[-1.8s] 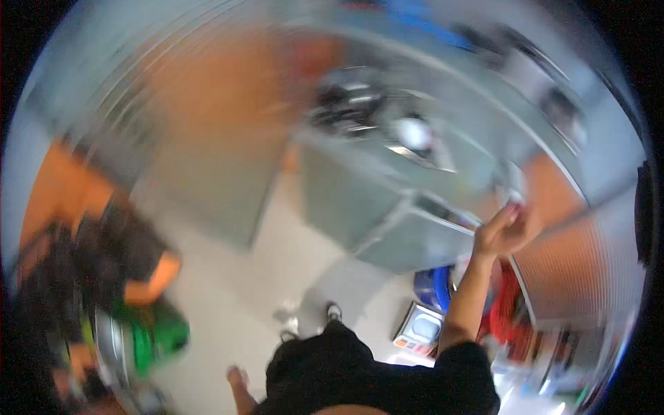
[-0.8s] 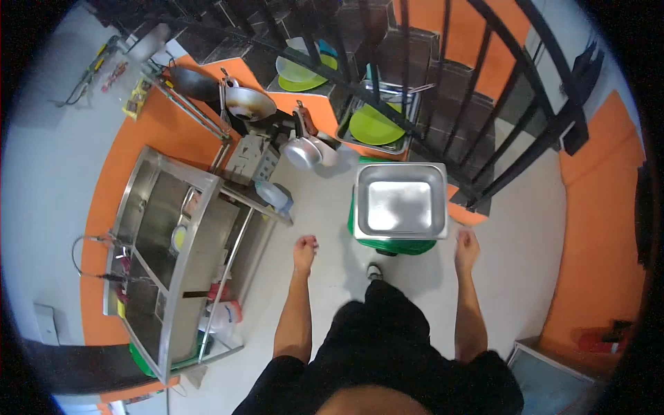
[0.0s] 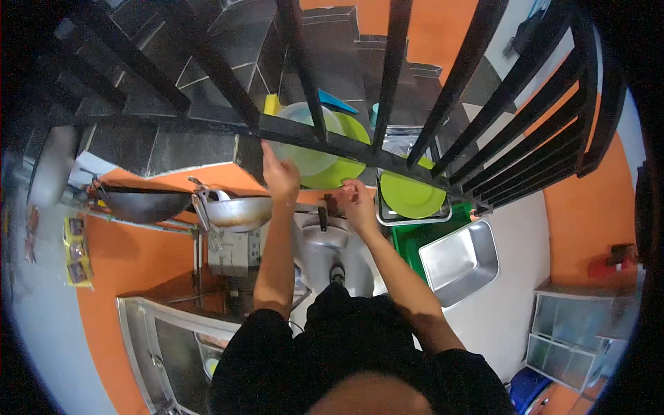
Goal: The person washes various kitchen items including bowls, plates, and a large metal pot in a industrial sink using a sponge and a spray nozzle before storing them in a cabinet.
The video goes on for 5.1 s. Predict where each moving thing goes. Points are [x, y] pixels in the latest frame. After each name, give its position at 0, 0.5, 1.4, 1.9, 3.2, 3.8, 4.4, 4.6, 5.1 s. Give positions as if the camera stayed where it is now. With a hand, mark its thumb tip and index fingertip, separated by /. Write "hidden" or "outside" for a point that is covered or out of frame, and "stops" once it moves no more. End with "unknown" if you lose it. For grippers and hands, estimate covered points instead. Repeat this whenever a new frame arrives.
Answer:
clear plastic container: [307, 138] [307, 182] [539, 386] [574, 404] hidden hidden hidden hidden hidden
green plate: [334, 154] [334, 154] [334, 154] [334, 154] [334, 154] [334, 154] [331, 150] [323, 150] [315, 220]
green plate: [413, 189] [413, 189] [413, 189] [413, 189] [413, 189] [413, 189] [415, 185] [411, 185] [424, 241]
left hand: [284, 158]/[268, 141] [299, 175]/[298, 149] [522, 356]/[532, 345] [538, 322]/[538, 318] [447, 411]/[447, 408] [403, 353]/[403, 349] [311, 178]/[318, 187] [313, 181]/[312, 182] [286, 253]/[282, 233]
right hand: [340, 191]/[347, 181] [303, 213]/[333, 179] [522, 390]/[538, 397] [561, 404]/[577, 401] [563, 336]/[561, 335] [488, 280]/[485, 274] [421, 199]/[429, 205] [423, 202]/[420, 203] [437, 275]/[441, 265]

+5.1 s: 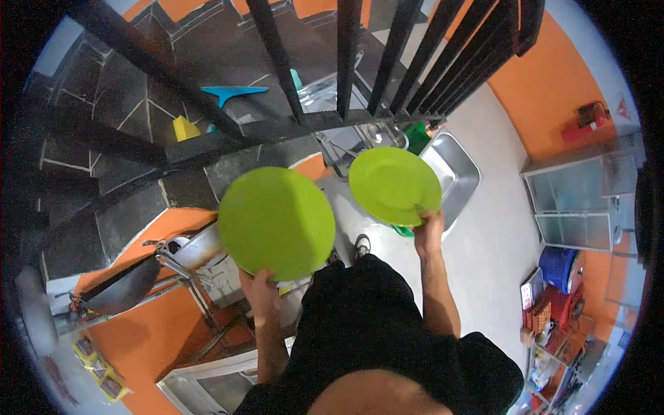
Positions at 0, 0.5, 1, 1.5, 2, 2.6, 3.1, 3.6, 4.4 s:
green plate: [276, 223] [409, 240] [521, 219] [559, 158] [539, 115] [533, 156] [576, 206] [600, 223] [590, 218]
green plate: [394, 187] [448, 243] [522, 214] [561, 157] [540, 115] [534, 156] [578, 207] [602, 224] [592, 220]
small frosted glass cabinet door: [574, 230] [574, 230] [574, 230] [574, 230] [574, 230] [574, 230] [582, 227] [580, 255] [579, 266]
left hand: [268, 267]/[254, 250] [384, 246]/[386, 244] [501, 212]/[491, 205] [549, 149]/[548, 147] [532, 109]/[529, 106] [529, 151]/[525, 149] [574, 202]/[572, 199] [598, 217]/[601, 216] [593, 213]/[592, 209]
right hand: [423, 211]/[422, 199] [473, 259]/[470, 250] [522, 234]/[523, 226] [559, 177]/[558, 174] [546, 235]/[540, 239] [598, 214]/[604, 219] [604, 217]/[607, 218] [599, 263]/[604, 262] [597, 283]/[597, 283]

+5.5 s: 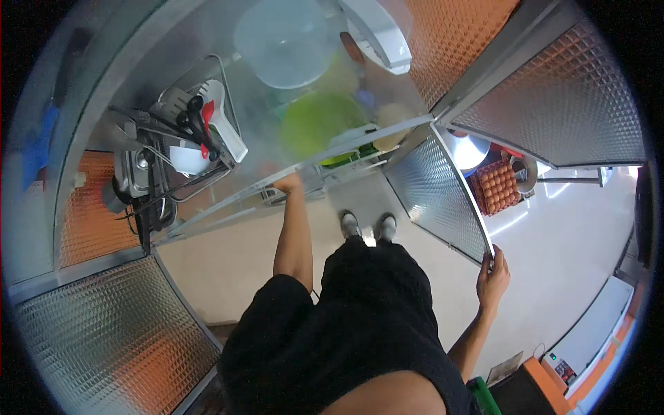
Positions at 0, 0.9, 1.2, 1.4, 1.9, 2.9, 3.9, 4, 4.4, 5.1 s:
small frosted glass cabinet door: [438, 192] [431, 210] [406, 209] stops
left hand: [279, 160]/[271, 160] [320, 185]/[316, 178] [359, 347]/[361, 346] [395, 385]/[400, 384] [354, 403]/[354, 400] outside outside outside outside outside
right hand: [491, 257]/[494, 248] [489, 226]/[472, 228] [440, 247]/[442, 251] [405, 260]/[409, 259] [297, 363]/[301, 360] outside outside outside outside outside

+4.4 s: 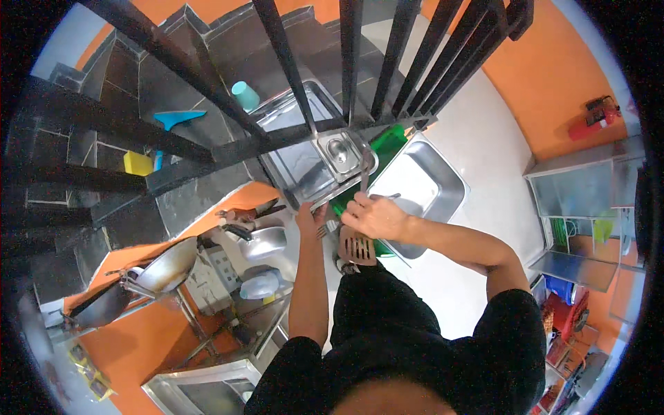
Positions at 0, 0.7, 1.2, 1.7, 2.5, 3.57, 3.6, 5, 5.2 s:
deep rectangular steel pan: [419, 195] [420, 210] [415, 218] [464, 281] [508, 360] [546, 298] [546, 296] [552, 290] [552, 290]
shallow steel tray: [316, 158] [322, 178] [343, 195] [372, 239] [545, 314] [570, 279] [570, 279] [584, 288] [601, 290]
small steel lid: [343, 154] [344, 164] [349, 190] [352, 211] [514, 290] [538, 261] [538, 260] [546, 276] [563, 281]
slotted metal spatula with fork: [359, 230] [469, 224] [456, 256] [468, 324] [484, 379] [529, 305] [529, 302] [526, 316] [555, 325]
left hand: [310, 201]/[312, 200] [307, 217]/[306, 213] [296, 242]/[299, 239] [302, 254]/[302, 248] [479, 296]/[480, 293] [534, 280]/[530, 277] [534, 279]/[531, 277] [548, 294]/[546, 291] [557, 296]/[555, 292]
right hand: [358, 223]/[356, 216] [452, 231]/[465, 233] [435, 249]/[430, 253] [456, 314]/[457, 307] [486, 371]/[485, 368] [532, 298]/[529, 298] [532, 296]/[529, 296] [527, 314]/[523, 314] [553, 317]/[550, 319]

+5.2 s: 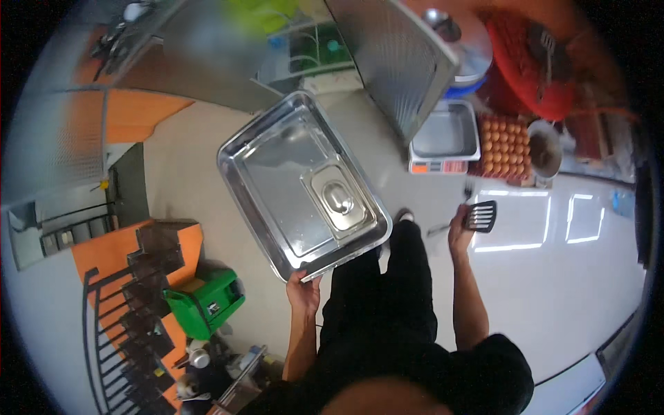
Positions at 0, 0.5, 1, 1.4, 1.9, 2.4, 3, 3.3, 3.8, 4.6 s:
shallow steel tray: [303, 187] [260, 180] [199, 148] [183, 138] [177, 146] [177, 151] [178, 171] [176, 169] [181, 215] [57, 213]
small steel lid: [338, 198] [263, 181] [159, 137] hidden outside [121, 1] stops
slotted metal spatula with fork: [470, 219] [267, 200] [173, 122] [101, 11] outside outside hidden hidden hidden hidden
large frosted glass cabinet door with white handle: [52, 145] [52, 145] [52, 145] [52, 145] [52, 145] [52, 145] [52, 145] [52, 145] [38, 146] hidden
left hand: [302, 274]/[303, 266] [277, 264]/[280, 258] [210, 227]/[215, 217] [195, 205]/[201, 198] [195, 203]/[199, 199] [196, 206]/[201, 202] [200, 219]/[207, 217] [198, 217]/[205, 213] [208, 265]/[209, 260] [77, 288]/[78, 283]
right hand: [456, 206]/[453, 214] [288, 219]/[295, 188] [204, 138]/[211, 114] outside outside outside outside [115, 22]/[118, 14] [85, 178]/[71, 149] [57, 168]/[22, 182]

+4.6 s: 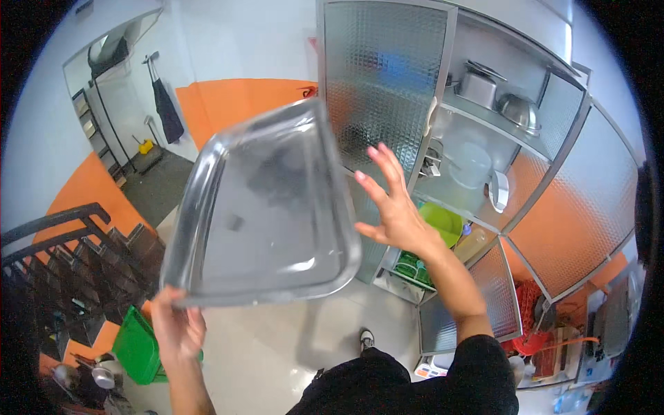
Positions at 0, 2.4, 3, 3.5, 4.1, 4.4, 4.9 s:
black-handled utensil: hidden hidden [348, 139] [348, 111] [366, 86] [377, 106] [399, 137]
large frosted glass cabinet door with white handle: [382, 93] [327, 110] [285, 92] [289, 91] [292, 90] [293, 92] [362, 89]
left hand: [177, 287]/[182, 284] [367, 202]/[348, 181] [335, 201]/[319, 178] [335, 203]/[312, 173] [337, 203]/[310, 176] [348, 201]/[324, 177] [411, 173]/[393, 146]
right hand: [362, 213]/[364, 161] [475, 108]/[473, 93] [342, 153]/[340, 143] [345, 114]/[346, 106] [369, 98]/[369, 87] [391, 120]/[386, 109] [401, 144]/[397, 136]

